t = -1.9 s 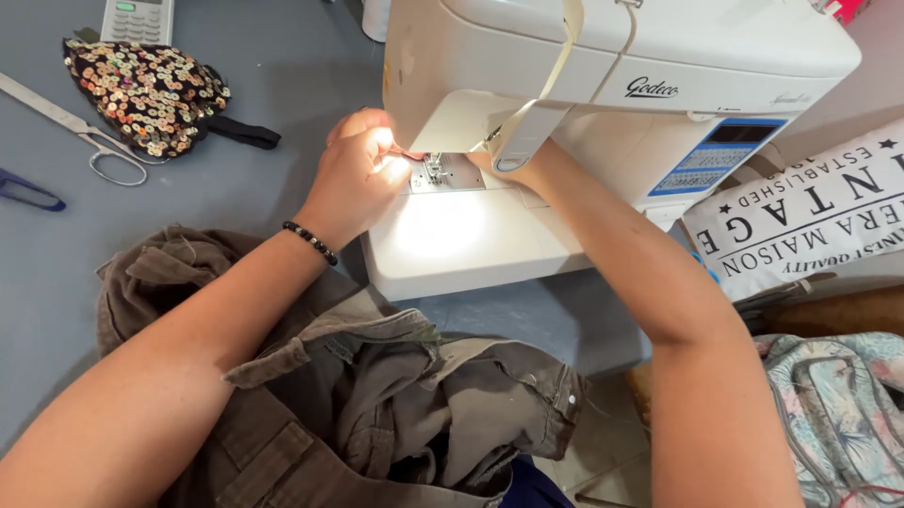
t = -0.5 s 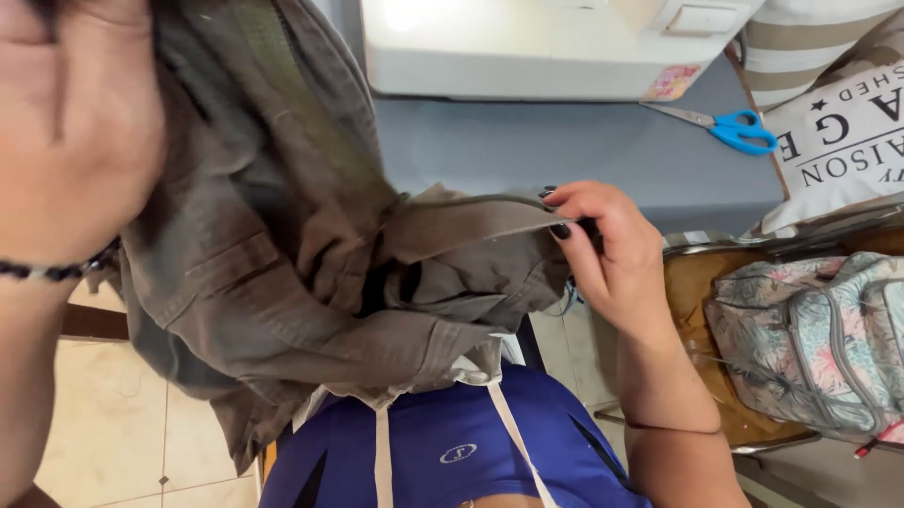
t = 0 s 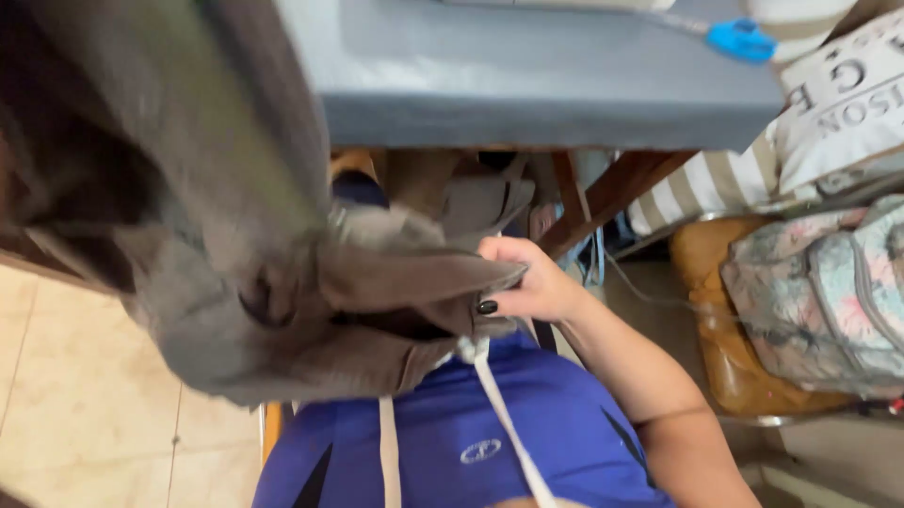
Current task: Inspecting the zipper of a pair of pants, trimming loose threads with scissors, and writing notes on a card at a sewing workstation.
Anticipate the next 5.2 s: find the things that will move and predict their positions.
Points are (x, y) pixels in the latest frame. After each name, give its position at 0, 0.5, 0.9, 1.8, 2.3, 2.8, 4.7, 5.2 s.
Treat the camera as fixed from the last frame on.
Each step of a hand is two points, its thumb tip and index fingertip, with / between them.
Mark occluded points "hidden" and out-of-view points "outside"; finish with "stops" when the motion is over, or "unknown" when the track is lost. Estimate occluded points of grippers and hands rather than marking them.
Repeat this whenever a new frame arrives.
gray-brown pants: (247, 226) (432, 184) (415, 263) (412, 265) (409, 262) (413, 250) (448, 252) (400, 248)
right hand: (492, 305)/(482, 255) (890, 117)/(828, 122) (552, 306)/(557, 298) (505, 338)/(485, 331) (540, 321)/(517, 312) (464, 311)/(450, 289) (618, 304)/(613, 292) (460, 201)/(483, 183)

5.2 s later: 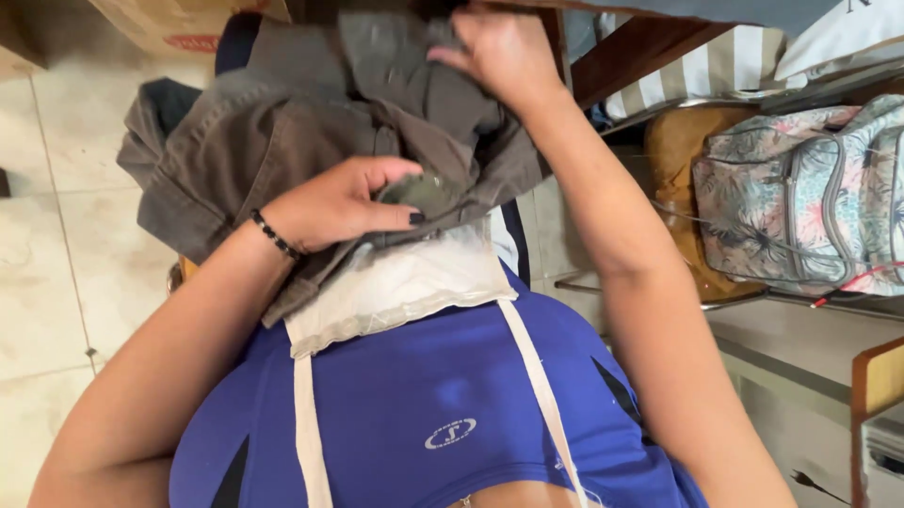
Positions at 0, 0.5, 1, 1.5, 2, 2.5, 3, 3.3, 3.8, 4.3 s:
left hand: (420, 218)/(444, 202) (425, 202)/(438, 188) (475, 167)/(478, 165) (468, 177)/(470, 180) (482, 183)/(478, 180) (464, 182)/(467, 183) (470, 191)/(464, 181) stops
right hand: (429, 65)/(464, 37) (477, 154)/(479, 154) (500, 129)/(503, 133) (498, 200)/(503, 187) (494, 202)/(495, 203) (495, 215)/(501, 213) (488, 190)/(490, 189) (481, 190)/(484, 194) (501, 200)/(497, 192) (488, 193)/(487, 191)

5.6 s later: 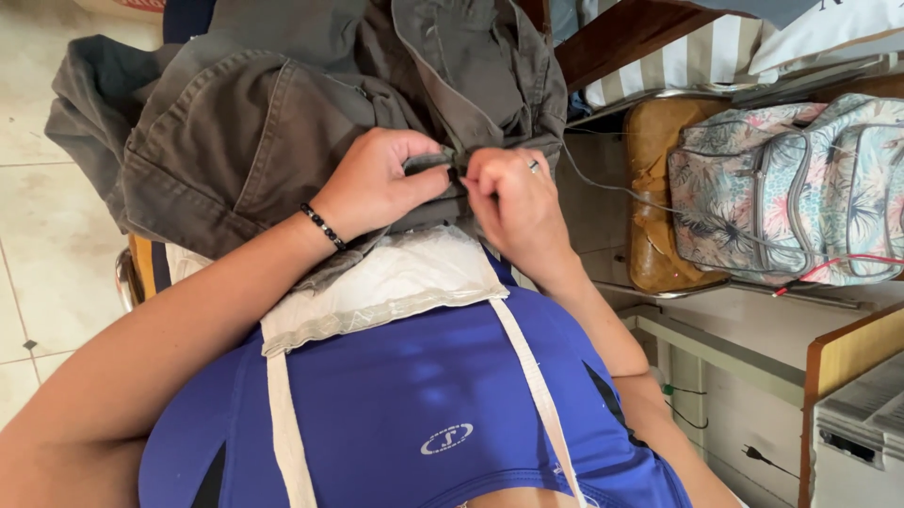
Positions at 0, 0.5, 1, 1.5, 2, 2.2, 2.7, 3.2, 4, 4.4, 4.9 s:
right hand: (467, 181)/(486, 192) (460, 180)/(486, 176) (479, 201)/(506, 191) (460, 178)/(480, 178) (465, 195)/(494, 180) (462, 180)/(483, 178) (479, 204)/(515, 175) (507, 194)/(539, 172) (493, 168)/(485, 166) (471, 168)/(470, 164) (480, 179)/(481, 183)

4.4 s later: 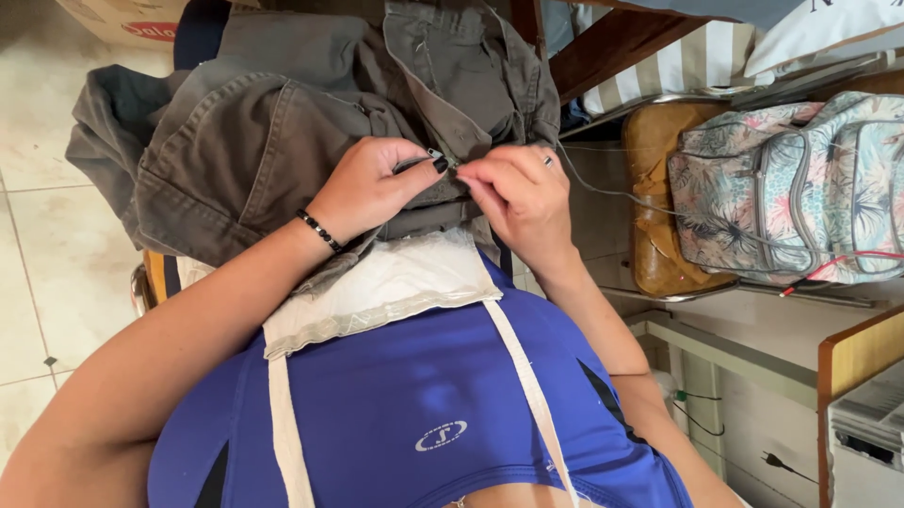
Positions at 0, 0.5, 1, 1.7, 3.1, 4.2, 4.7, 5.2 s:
left hand: (438, 168)/(439, 173) (442, 171)/(438, 174) (443, 211)/(442, 172) (447, 190)/(458, 145) (443, 156)/(439, 142) (446, 160)/(447, 155) (446, 162)/(443, 155) (455, 177)/(457, 155)
right hand: (464, 175)/(463, 172) (472, 186)/(474, 190) (477, 189)/(478, 191) (469, 182)/(472, 183) (464, 168)/(465, 164) (462, 173)/(464, 166) (463, 169)/(465, 166) (468, 164)/(470, 164)

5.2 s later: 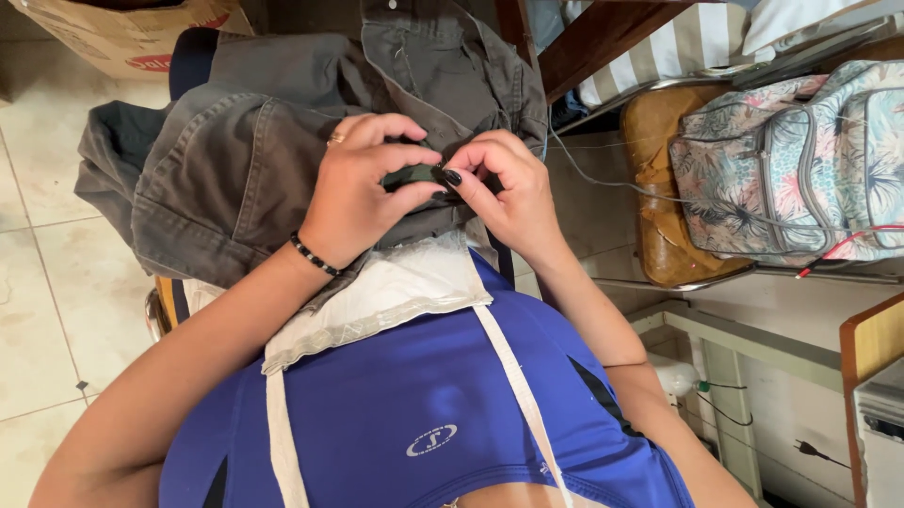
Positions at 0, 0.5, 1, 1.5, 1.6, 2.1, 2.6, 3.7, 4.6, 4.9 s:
left hand: (440, 183)/(439, 160) (420, 170)/(419, 175) (424, 175)/(413, 186) (436, 184)/(442, 183) (435, 183)/(442, 184) (426, 175)/(427, 174) (421, 172)/(418, 169) (412, 166)/(429, 177) (425, 176)/(426, 191) (420, 176)/(426, 189)
right hand: (451, 169)/(454, 169) (465, 178)/(470, 176) (468, 187)/(468, 186) (450, 197)/(453, 195) (453, 191)/(456, 189) (466, 173)/(459, 168) (436, 177)/(439, 178) (451, 177)/(450, 172) (451, 182)/(450, 195) (465, 195)/(471, 194)

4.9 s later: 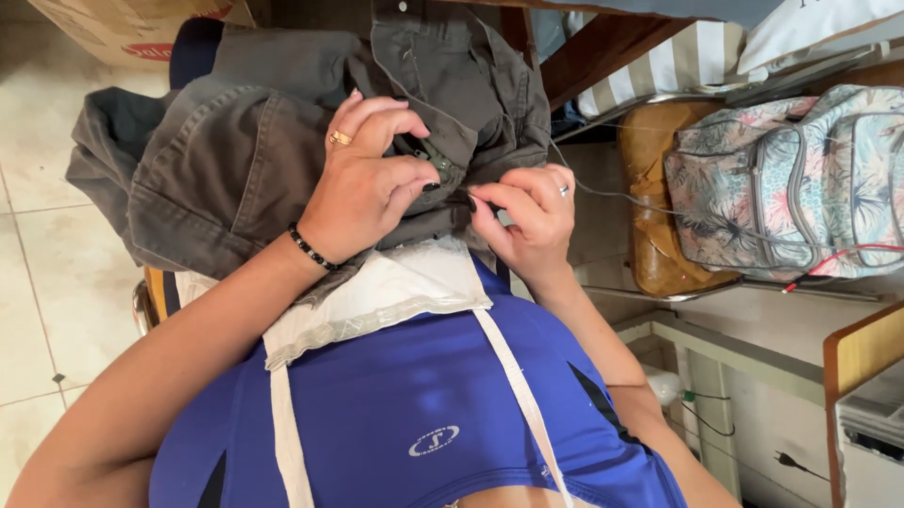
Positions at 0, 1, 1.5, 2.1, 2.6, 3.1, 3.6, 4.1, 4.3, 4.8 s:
gray-brown pants: (305, 138) (305, 136) (309, 134) (312, 138) (312, 138) (305, 136) (313, 138) (326, 132) (326, 131) (308, 131)
left hand: (426, 173)/(431, 187) (423, 157)/(409, 180) (433, 177)/(435, 186) (431, 176)/(430, 172) (425, 171)/(425, 169) (424, 164)/(421, 165) (425, 139)/(436, 145) (398, 121)/(399, 147) (433, 186)/(410, 169) (413, 143)/(412, 174)
right hand: (470, 194)/(476, 193) (469, 190)/(468, 192) (459, 194)/(455, 206) (453, 166)/(454, 163) (450, 176)/(446, 168) (461, 181)/(457, 178) (480, 172)/(460, 182) (471, 179)/(465, 182) (471, 181)/(467, 181) (470, 174)/(470, 171)

